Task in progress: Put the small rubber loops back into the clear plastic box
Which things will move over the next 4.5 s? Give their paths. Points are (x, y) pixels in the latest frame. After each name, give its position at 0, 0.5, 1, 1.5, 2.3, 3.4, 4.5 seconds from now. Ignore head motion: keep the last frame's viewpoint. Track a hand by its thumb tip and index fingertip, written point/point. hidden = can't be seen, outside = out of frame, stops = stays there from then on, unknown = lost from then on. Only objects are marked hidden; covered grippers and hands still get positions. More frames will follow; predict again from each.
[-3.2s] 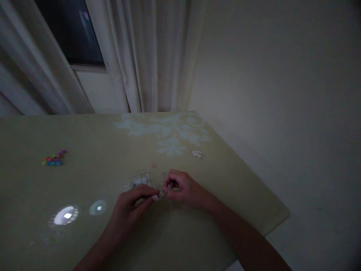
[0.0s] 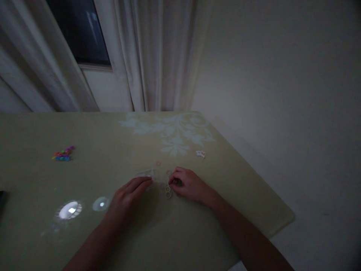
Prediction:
bunch of yellow rubber loops: (168, 190) (168, 190) (163, 187) (156, 187) (158, 193) stops
left hand: (140, 189)/(154, 183) (142, 190)/(156, 178) (155, 189)/(159, 189) (153, 189)/(155, 188) (156, 191)/(162, 190) (158, 191)/(162, 190) (161, 192)/(163, 187)
right hand: (172, 186)/(169, 186) (171, 185)/(170, 185) (163, 187)/(163, 187) (168, 194)/(167, 193) (162, 190)/(164, 189) stops

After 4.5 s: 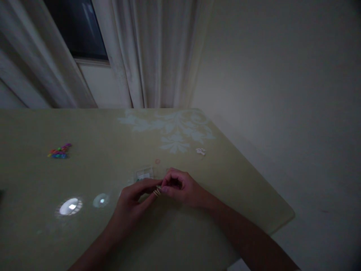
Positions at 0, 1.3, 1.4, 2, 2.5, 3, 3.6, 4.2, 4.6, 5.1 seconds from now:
bunch of yellow rubber loops: (157, 192) (136, 169) (137, 171) hidden hidden hidden (139, 174) stops
left hand: (160, 190)/(163, 185) (135, 170)/(135, 169) (135, 171)/(137, 170) (133, 178)/(140, 172) (134, 185)/(142, 172) (134, 184)/(142, 168) (155, 194)/(164, 189) (133, 175)/(139, 171) (145, 180)/(151, 173) (150, 183)/(152, 180)
right hand: (161, 191)/(164, 190) (169, 174)/(171, 174) (169, 174)/(171, 174) (170, 172)/(172, 173) (175, 168)/(174, 168) (181, 172)/(180, 171) (160, 191)/(162, 190) (168, 176)/(167, 174) (165, 176)/(166, 179) (162, 186)/(162, 181)

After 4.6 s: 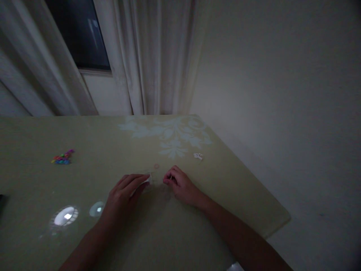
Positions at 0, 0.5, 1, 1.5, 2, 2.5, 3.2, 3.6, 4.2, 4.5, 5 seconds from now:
pink rubber loop: (156, 166) (156, 166) (156, 166) (156, 166) (156, 166) (156, 166) (158, 166) (161, 175) (159, 185) hidden hidden
pink rubber loop: (177, 195) (177, 195) (177, 195) (177, 195) (177, 195) (177, 195) (177, 195) (177, 195) (177, 195) (176, 195) (162, 191)
purple rubber loop: (168, 197) (168, 197) (168, 197) (168, 197) (168, 197) (164, 190) hidden hidden hidden hidden hidden
left hand: (144, 184)/(150, 177) (148, 187)/(151, 184) (149, 184)/(143, 189) (154, 192)/(158, 188) (150, 188)/(152, 190) (153, 192)/(155, 192) (150, 185)/(151, 186) (152, 183)/(147, 186) (150, 189)/(151, 189) (150, 190)/(148, 192) (155, 194)/(160, 192)
right hand: (164, 180)/(165, 183) (160, 190)/(161, 185) (163, 189)/(164, 188) (160, 187)/(162, 192) (168, 195)/(166, 192) (164, 191)/(164, 191) (159, 170)/(157, 168) (161, 174)/(161, 176) (159, 186)/(162, 185) (177, 198)/(177, 194) (159, 194)/(160, 193)

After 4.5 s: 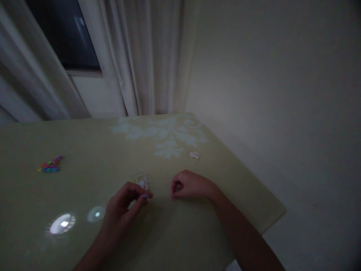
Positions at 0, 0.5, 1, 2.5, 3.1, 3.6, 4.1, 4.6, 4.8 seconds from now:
clear plastic box: (139, 184) (139, 184) (139, 184) (151, 192) (152, 195) (152, 194) (160, 181) (198, 150) (198, 150)
clear lid with white sticker: (195, 155) (195, 155) (195, 155) (156, 188) (154, 191) (155, 189) (161, 178) (199, 148) (199, 148)
pink rubber loop: (174, 196) (158, 194) hidden hidden hidden hidden hidden hidden hidden
left hand: (146, 193)/(143, 196) (151, 198)/(156, 195) (134, 176)/(136, 177) (152, 200)/(152, 176) (148, 202)/(155, 182) (148, 201)/(153, 181) (148, 196)/(150, 177) (153, 202)/(158, 194) (151, 204)/(157, 201)
right hand: (174, 199)/(174, 196) (155, 197)/(156, 195) (174, 161)/(172, 161) (151, 203)/(149, 184) (152, 206)/(147, 184) (153, 205)/(148, 186) (162, 182)/(158, 169) (155, 186)/(150, 169) (140, 209)/(130, 193)

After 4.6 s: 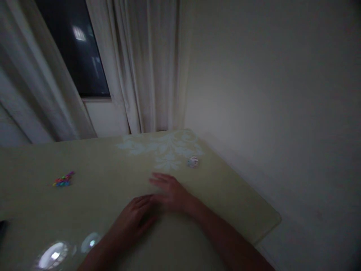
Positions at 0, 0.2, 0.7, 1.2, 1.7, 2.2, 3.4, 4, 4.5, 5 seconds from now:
clear plastic box: (193, 163) (193, 163) (193, 163) (193, 163) (193, 163) (193, 163) (148, 206) (150, 207) (149, 207) (142, 195)
clear lid with white sticker: (193, 160) (193, 160) (193, 160) (193, 160) (193, 160) (193, 160) (149, 201) (151, 202) (151, 200) (176, 167)
left hand: (152, 215)/(157, 206) (150, 217)/(156, 214) (155, 217)/(155, 216) (155, 216)/(154, 217) (154, 216)/(155, 217) (151, 210)/(156, 206) (143, 221)/(149, 194) (144, 222)/(153, 195) (146, 218)/(151, 192) (143, 202)/(140, 182)
right hand: (154, 197)/(150, 181) (140, 219)/(132, 203) (146, 216)/(134, 202) (144, 215)/(134, 201) (145, 214)/(134, 202) (172, 175)/(172, 162) (155, 220)/(149, 189) (154, 224)/(147, 194) (155, 220)/(148, 191) (172, 178)/(176, 163)

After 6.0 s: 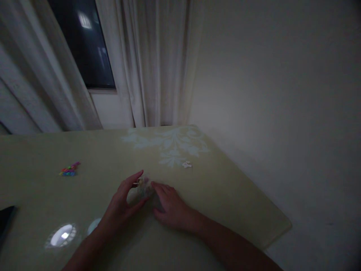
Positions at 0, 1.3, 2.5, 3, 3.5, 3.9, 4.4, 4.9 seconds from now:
clear plastic box: (142, 187) (132, 184) (144, 183) stops
left hand: (144, 194)/(141, 173) (138, 185)/(133, 170) (142, 196)/(141, 191) (155, 210)/(156, 206) (151, 207)/(152, 207) (150, 203)/(151, 208) (149, 200)/(154, 201) (140, 206)/(145, 203)
right hand: (151, 213)/(149, 184) (151, 200)/(157, 178) (156, 218)/(149, 198) (154, 214)/(150, 207) (154, 209)/(154, 206) (155, 207)/(156, 206) (157, 200)/(156, 200) (159, 198)/(155, 193)

